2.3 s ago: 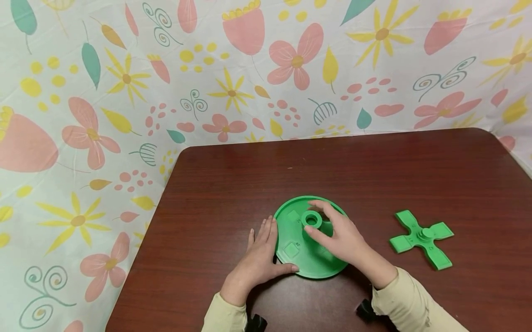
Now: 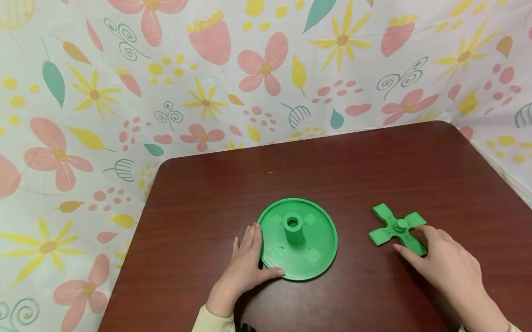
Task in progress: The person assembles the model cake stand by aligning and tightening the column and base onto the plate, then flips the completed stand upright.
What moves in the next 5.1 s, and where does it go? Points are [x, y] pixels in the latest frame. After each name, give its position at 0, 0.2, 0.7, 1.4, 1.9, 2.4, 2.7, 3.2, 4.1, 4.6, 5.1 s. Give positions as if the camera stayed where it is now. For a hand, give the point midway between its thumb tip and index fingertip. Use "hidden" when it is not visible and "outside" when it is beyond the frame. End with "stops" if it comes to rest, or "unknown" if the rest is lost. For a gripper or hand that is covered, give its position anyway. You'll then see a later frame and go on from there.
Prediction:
green cross-shaped base: [399, 230] [398, 229] [397, 228] [386, 215] [344, 213] [291, 210] [289, 212] [287, 217] stops
right hand: [412, 240] [411, 244] [418, 240] [404, 216] [354, 205] [298, 220] [287, 228] [282, 236] [308, 195] [318, 207] [323, 226]

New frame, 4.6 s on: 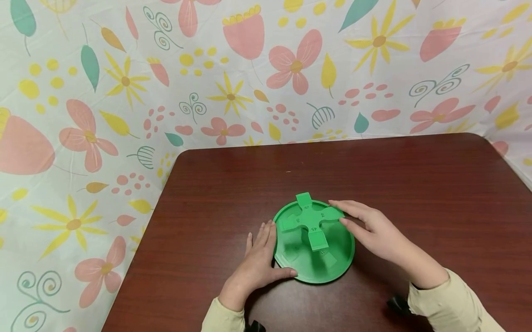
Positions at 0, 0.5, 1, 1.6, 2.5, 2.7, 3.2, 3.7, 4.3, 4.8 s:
right hand: [342, 211] [346, 232] [336, 246] [348, 211] [347, 232] [340, 240] [337, 241] [343, 207] [350, 226] [336, 243]

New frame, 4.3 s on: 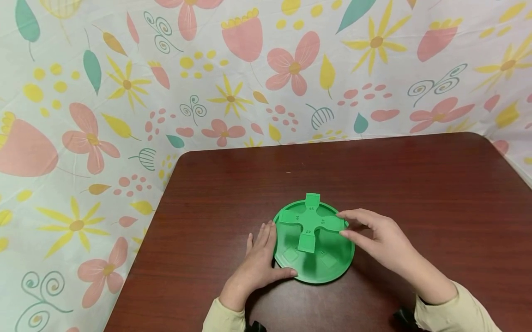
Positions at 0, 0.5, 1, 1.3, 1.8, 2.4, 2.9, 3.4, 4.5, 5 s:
right hand: [349, 225] [335, 243] [333, 239] [343, 213] [346, 218] [335, 243] [331, 241] [343, 210] [328, 245] [340, 226]

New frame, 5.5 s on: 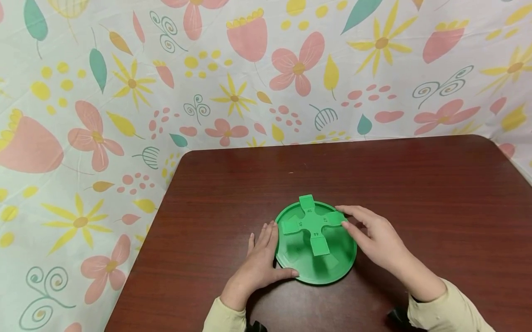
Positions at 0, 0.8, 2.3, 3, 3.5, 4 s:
right hand: [347, 216] [333, 246] [351, 229] [350, 232] [351, 230] [356, 243]

